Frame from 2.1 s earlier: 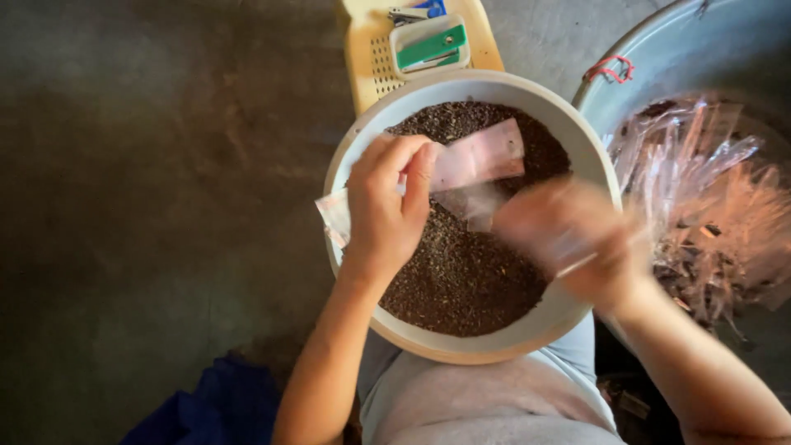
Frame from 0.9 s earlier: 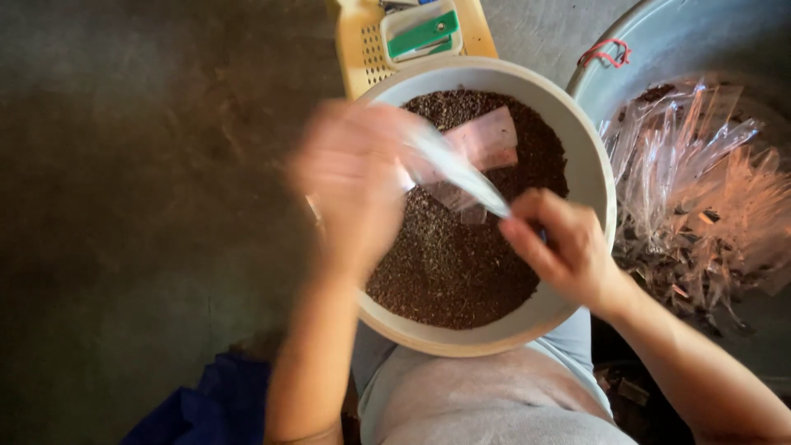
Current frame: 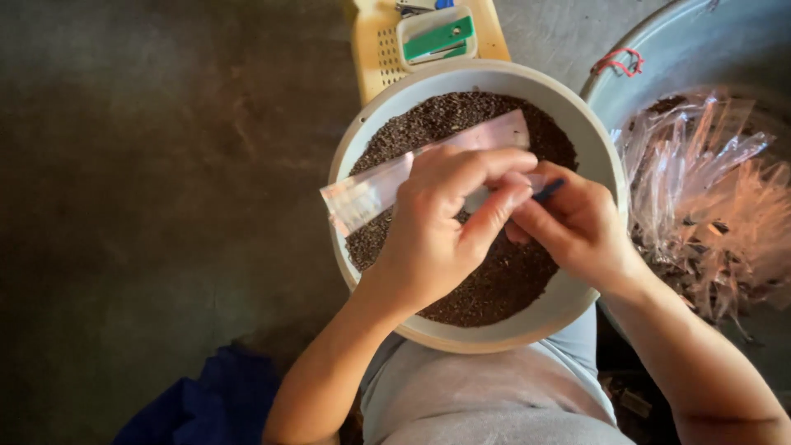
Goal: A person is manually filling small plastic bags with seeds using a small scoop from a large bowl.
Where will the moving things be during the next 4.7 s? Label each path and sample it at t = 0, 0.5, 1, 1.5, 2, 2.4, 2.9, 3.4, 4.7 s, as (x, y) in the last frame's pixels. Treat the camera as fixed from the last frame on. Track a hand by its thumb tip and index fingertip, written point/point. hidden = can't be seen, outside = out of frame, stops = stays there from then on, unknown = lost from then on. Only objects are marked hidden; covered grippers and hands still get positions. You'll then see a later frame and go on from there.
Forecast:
small blue scoop: (546, 190) (518, 194) (497, 197) (641, 138) (558, 174) (547, 203) (536, 167) (510, 192) (658, 137)
small clear plastic bag: (507, 189) (524, 185) (458, 245) (513, 196) (501, 176) (477, 167) (509, 137) (497, 170) (529, 199)
left hand: (525, 196)/(530, 161) (518, 196)/(524, 174) (492, 262)/(429, 248) (529, 216)/(508, 174) (545, 223)/(504, 113) (490, 164)/(495, 144) (522, 183)/(494, 124) (494, 167)/(489, 155) (527, 215)/(504, 177)
right hand: (517, 207)/(507, 192) (501, 213)/(491, 194) (494, 190)/(493, 209) (682, 124)/(629, 160) (509, 189)/(515, 171) (547, 171)/(524, 161) (509, 186)/(503, 179) (505, 198)/(500, 187) (759, 103)/(677, 137)

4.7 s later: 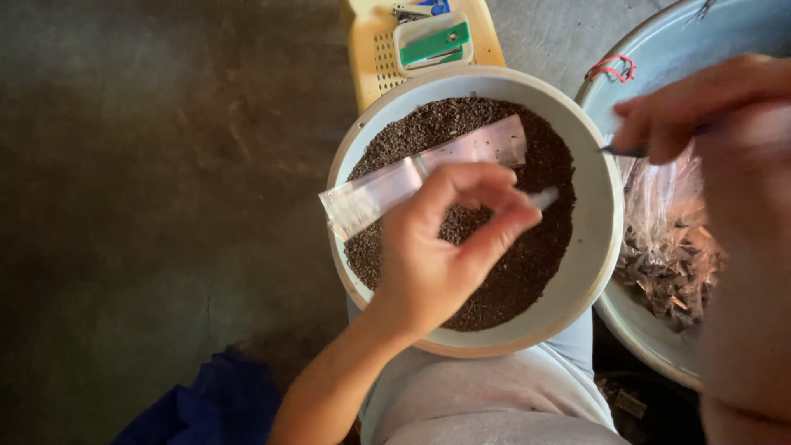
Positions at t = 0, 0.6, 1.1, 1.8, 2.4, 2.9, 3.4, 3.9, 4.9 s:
small blue scoop: (661, 141) (681, 165) (535, 163) (552, 188) (707, 210) (532, 206) (489, 200) (655, 151) (507, 299)
small clear plastic bag: (534, 201) (533, 158) (519, 169) (495, 185) (667, 119) hidden hidden hidden hidden
small clear plastic bag: hidden hidden hidden hidden (513, 133) (528, 156) (471, 238) (522, 244) (454, 216)
left hand: (532, 218)/(510, 179) (482, 166)/(483, 154) (509, 202)/(524, 206) (509, 238)/(495, 197) (509, 159)/(510, 152) (527, 177)/(529, 163) (481, 261)/(432, 253) (536, 226)/(523, 187) (440, 164)/(454, 146)
right hand: (763, 108)/(680, 142) (608, 161)/(610, 169) (523, 170)/(515, 177) (502, 195)/(509, 167) (687, 199)/(692, 203) (547, 202)/(543, 155) (485, 201)/(481, 214) (684, 142)/(647, 144) (511, 277)/(470, 280)

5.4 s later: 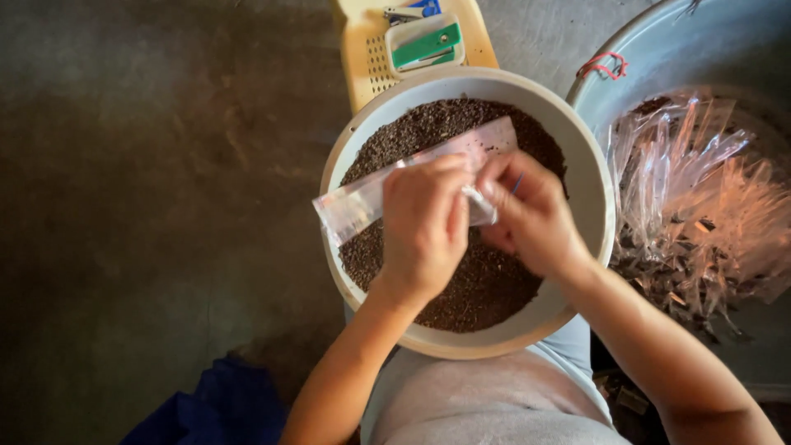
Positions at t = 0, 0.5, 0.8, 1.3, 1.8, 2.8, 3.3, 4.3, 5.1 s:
small blue scoop: (524, 246) (545, 195) (563, 260) (734, 190) (505, 176) (579, 186) hidden hidden hidden
small clear plastic bag: (478, 204) (493, 191) (452, 170) (689, 175) hidden hidden hidden hidden hidden
small clear plastic bag: hidden hidden hidden (511, 160) (491, 166) (505, 233) (517, 204) (486, 211) (495, 214)
left hand: (462, 180)/(476, 178) (511, 206)/(500, 212) (361, 90)/(371, 89) (510, 168)/(512, 174) (483, 190)/(487, 165) (527, 246)/(487, 182) (526, 236)/(524, 216) (480, 203)/(480, 190) (494, 184)/(495, 185)
right hand: (482, 183)/(484, 182) (510, 195)/(514, 172) (533, 250)/(519, 240) (712, 178)/(709, 189) (482, 193)/(476, 178) (591, 177)/(561, 198) (573, 204)/(550, 194) (476, 234)/(495, 212) (509, 194)/(497, 190)

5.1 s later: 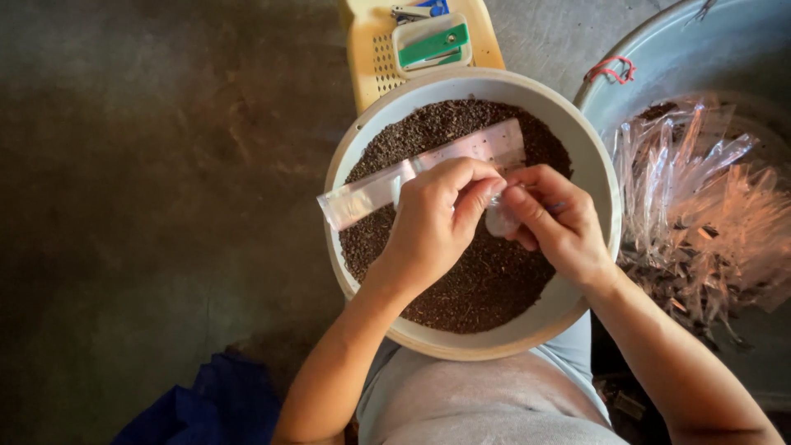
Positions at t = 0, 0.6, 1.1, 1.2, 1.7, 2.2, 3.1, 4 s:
small blue scoop: hidden hidden (520, 212) (517, 209) (502, 195) (573, 180) (555, 168) hidden
small clear plastic bag: (499, 213) (687, 164) hidden hidden hidden hidden hidden hidden
small clear plastic bag: hidden hidden (515, 178) (508, 188) (457, 257) (495, 204) (509, 202) (564, 123)
left hand: (500, 182)/(501, 183) (510, 189)/(517, 171) (515, 187)/(510, 179) (528, 205)/(538, 181) (480, 276)/(439, 261) (535, 206)/(505, 179) (487, 198)/(512, 205) (494, 91)/(492, 61)
right hand: (513, 192)/(502, 188) (675, 223)/(689, 209) (525, 207)/(514, 157) (495, 221)/(486, 213) (499, 187)/(494, 207) (555, 209)/(537, 170) (516, 173)/(539, 168) (649, 205)/(641, 192)

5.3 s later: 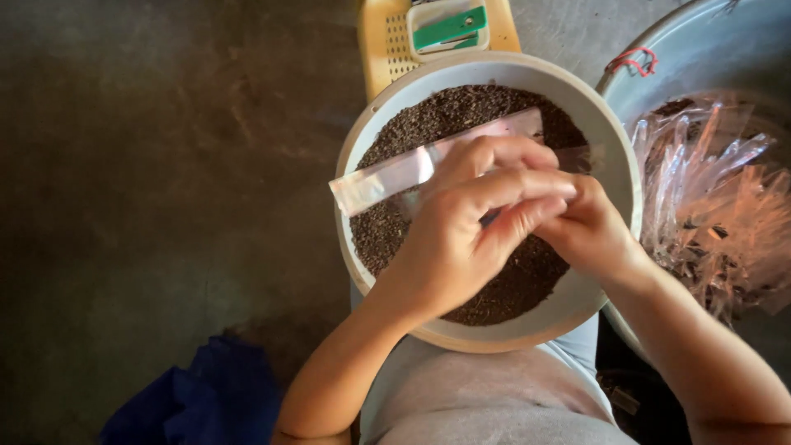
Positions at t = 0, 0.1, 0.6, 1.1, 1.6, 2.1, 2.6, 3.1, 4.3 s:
small blue scoop: (492, 218) (465, 235) (531, 195) (569, 184) (567, 169) (566, 157) (570, 214) hidden (518, 188)
small clear plastic bag: (562, 163) (564, 231) (482, 256) (501, 203) (550, 168) (526, 182) (514, 226) (553, 138) hidden
left hand: (558, 207)/(568, 191) (574, 269)/(544, 242) (503, 274)/(474, 258) (566, 213)/(553, 186) (482, 177)/(492, 171) (506, 199)/(526, 207) (519, 206)/(521, 200) (480, 48)/(485, 40) (513, 255)/(479, 239)
right hand: (525, 215)/(511, 204) (511, 216)/(496, 205) (539, 161)/(525, 187) (533, 214)/(537, 169) (669, 162)/(735, 168) (529, 160)/(547, 159) (535, 219)/(528, 223) (626, 224)/(620, 214) (517, 174)/(512, 196)

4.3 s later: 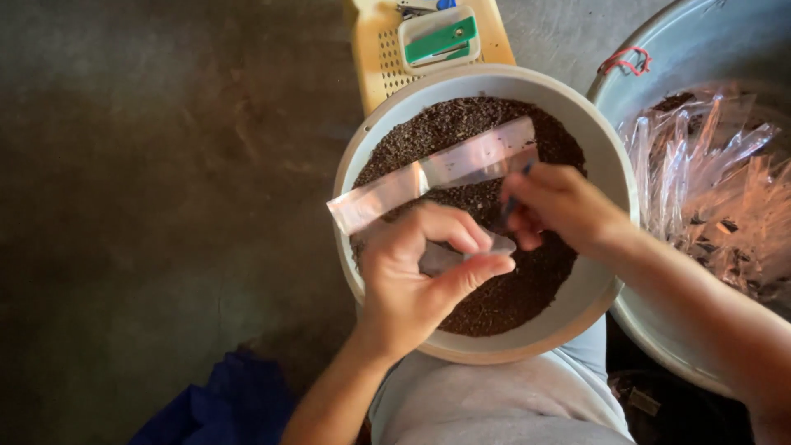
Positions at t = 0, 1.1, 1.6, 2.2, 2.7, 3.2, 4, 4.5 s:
small blue scoop: (515, 194) (530, 305) (558, 183) hidden hidden (539, 209) (580, 181) hidden
small clear plastic bag: (476, 251) (490, 220) (523, 201) (500, 176) (706, 132) hidden hidden hidden
small clear plastic bag: hidden hidden hidden hidden hidden (519, 160) (509, 261) (527, 221)
left hand: (505, 268)/(469, 255) (489, 154)/(502, 147) (511, 174)/(527, 169) (490, 149)/(498, 158) (516, 171)/(523, 149) (526, 173)/(520, 165) (529, 275)/(501, 258) (587, 231)/(559, 209)
right hand: (514, 180)/(510, 202) (527, 270)/(481, 274) (522, 185)/(526, 179) (516, 214)/(508, 219) (689, 214)/(688, 214) (553, 197)/(543, 147) (571, 175)/(559, 192) (525, 238)/(510, 194)

